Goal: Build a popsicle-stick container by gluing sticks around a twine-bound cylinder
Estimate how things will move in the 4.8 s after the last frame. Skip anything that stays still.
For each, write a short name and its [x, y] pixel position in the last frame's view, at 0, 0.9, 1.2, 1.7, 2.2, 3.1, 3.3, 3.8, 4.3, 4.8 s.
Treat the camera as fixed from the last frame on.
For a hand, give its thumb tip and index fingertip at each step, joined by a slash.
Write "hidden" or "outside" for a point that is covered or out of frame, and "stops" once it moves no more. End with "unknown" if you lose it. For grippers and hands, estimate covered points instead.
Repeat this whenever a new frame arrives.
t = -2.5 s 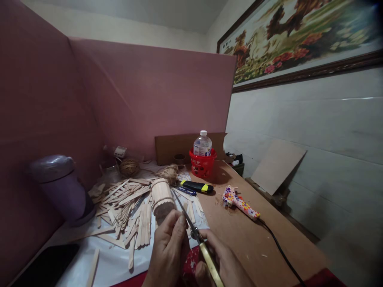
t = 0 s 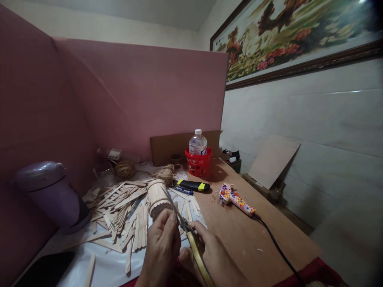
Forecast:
gold-handled scissors: [188, 231] [203, 215] [197, 218] stops
small wooden stick piece: hidden hidden hidden hidden hidden [183, 198] [182, 206] [182, 209] stops
left hand: [178, 210]/[175, 230] [177, 206]/[179, 217] [185, 214]/[182, 222] [173, 210]/[172, 223] [176, 210]/[176, 222] [179, 210]/[179, 231] [181, 211]/[180, 231] [181, 211]/[182, 225] [180, 212]/[182, 220] [181, 210]/[182, 225]
right hand: [168, 260]/[180, 237] [212, 222]/[205, 215] [204, 219]/[201, 210] [172, 193]/[173, 190] [177, 187]/[175, 190] [190, 199]/[183, 199] [181, 202]/[184, 215] [182, 204]/[187, 213] stops

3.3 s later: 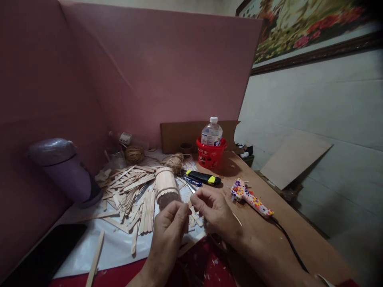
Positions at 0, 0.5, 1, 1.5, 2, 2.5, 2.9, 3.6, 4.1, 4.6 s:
small wooden stick piece: [191, 199] [191, 201] [189, 203] [189, 203] [189, 202] [190, 203] [191, 204] [190, 204] [187, 206] [190, 201]
left hand: [189, 203]/[187, 224] [189, 203]/[189, 218] [188, 203]/[189, 212] [190, 202]/[190, 217] [190, 201]/[192, 212] [192, 203]/[190, 211] [191, 203]/[190, 212] [195, 204]/[192, 213] [188, 207]/[189, 213] [193, 205]/[193, 209]
right hand: [190, 194]/[193, 207] [191, 196]/[195, 206] [191, 197]/[194, 207] [189, 198]/[192, 206] [189, 199]/[191, 205] [191, 198]/[194, 205] [190, 199]/[194, 206] [190, 198]/[194, 206] [190, 204]/[189, 210] [192, 197]/[193, 205]

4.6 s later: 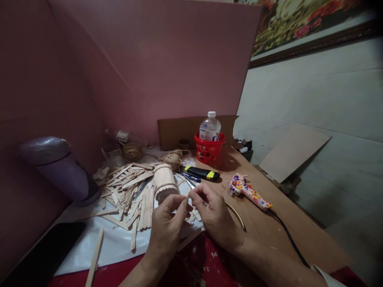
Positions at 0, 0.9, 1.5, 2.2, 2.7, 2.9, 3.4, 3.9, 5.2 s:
left hand: [191, 200]/[191, 204] [188, 194]/[191, 204] [189, 199]/[186, 207] [193, 197]/[189, 203] [193, 199]/[189, 202] [192, 198]/[187, 204] [183, 199]/[184, 206] [192, 197]/[190, 201] [181, 202]/[183, 208]

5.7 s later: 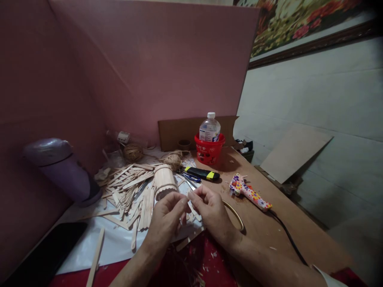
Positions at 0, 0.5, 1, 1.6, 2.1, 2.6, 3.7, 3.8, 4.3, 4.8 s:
left hand: [190, 196]/[189, 205] [184, 199]/[180, 204] [185, 195]/[187, 202] [187, 198]/[185, 208] [188, 198]/[187, 208] [190, 199]/[187, 211] [190, 198]/[187, 212] [191, 198]/[186, 212] [190, 199]/[188, 216] [160, 176]/[156, 183]
right hand: [188, 192]/[191, 200] [188, 196]/[185, 192] [189, 195]/[190, 201] [188, 191]/[189, 203] [186, 194]/[190, 203] [185, 195]/[188, 204] [184, 195]/[188, 203] [184, 196]/[188, 204] [185, 195]/[191, 202] [187, 193]/[191, 199]

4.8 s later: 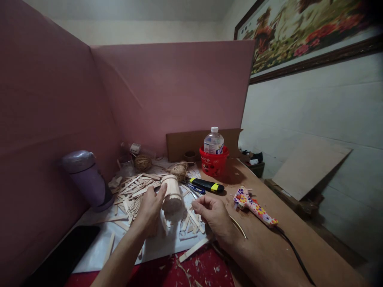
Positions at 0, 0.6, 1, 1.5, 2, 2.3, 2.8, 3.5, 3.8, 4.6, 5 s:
twine-bound popsicle-stick cylinder: [172, 195] [185, 202] [190, 209] [191, 216] [195, 219] [196, 220] [195, 224] [192, 223] [192, 223] [194, 224] [195, 227]
small wooden stick piece: [192, 207] [198, 197] hidden hidden hidden hidden hidden hidden hidden hidden hidden
left hand: [167, 185]/[163, 191] [191, 201]/[172, 188] [199, 213]/[193, 201] [202, 222]/[186, 193] [200, 210]/[193, 194] [195, 205]/[191, 195] [197, 209]/[196, 199] [196, 209]/[190, 197] [198, 209]/[189, 197] [192, 207]/[195, 195] [202, 213]/[195, 197]
right hand: [191, 201]/[195, 209] [198, 192]/[200, 198] [198, 196]/[200, 201] [197, 200]/[201, 206] [199, 204]/[205, 207] [200, 206]/[206, 209] [197, 207]/[202, 211] [197, 202]/[194, 192] [195, 208]/[194, 190] [196, 209]/[194, 191] [196, 213]/[194, 192]

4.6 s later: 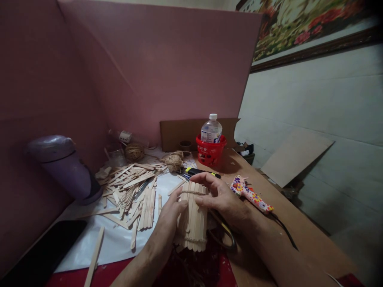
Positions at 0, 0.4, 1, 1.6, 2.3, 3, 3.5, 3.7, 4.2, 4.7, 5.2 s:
twine-bound popsicle-stick cylinder: [193, 216] [193, 219] [192, 219] [185, 211] [185, 211] [184, 211] [183, 206] [184, 205] [189, 212] [187, 213] [186, 210]
small wooden stick piece: hidden hidden hidden hidden hidden hidden [179, 194] [180, 193] [191, 200] [191, 202] [199, 190]
left hand: [190, 198]/[192, 185] [201, 204]/[192, 188] [199, 203]/[190, 188] [188, 195]/[182, 184] [182, 190]/[179, 186] [183, 190]/[182, 186] [180, 187]/[182, 183] [178, 187]/[180, 183] [189, 194]/[183, 184] [190, 197]/[181, 184] [186, 192]/[178, 183]
right hand: [195, 200]/[192, 181] [195, 204]/[191, 182] [195, 190]/[191, 181] [200, 207]/[187, 200] [204, 201]/[190, 192] [196, 207]/[184, 205] [210, 177]/[205, 172] [227, 174]/[223, 176] [198, 204]/[193, 204] [190, 204]/[193, 210] [197, 195]/[204, 204]

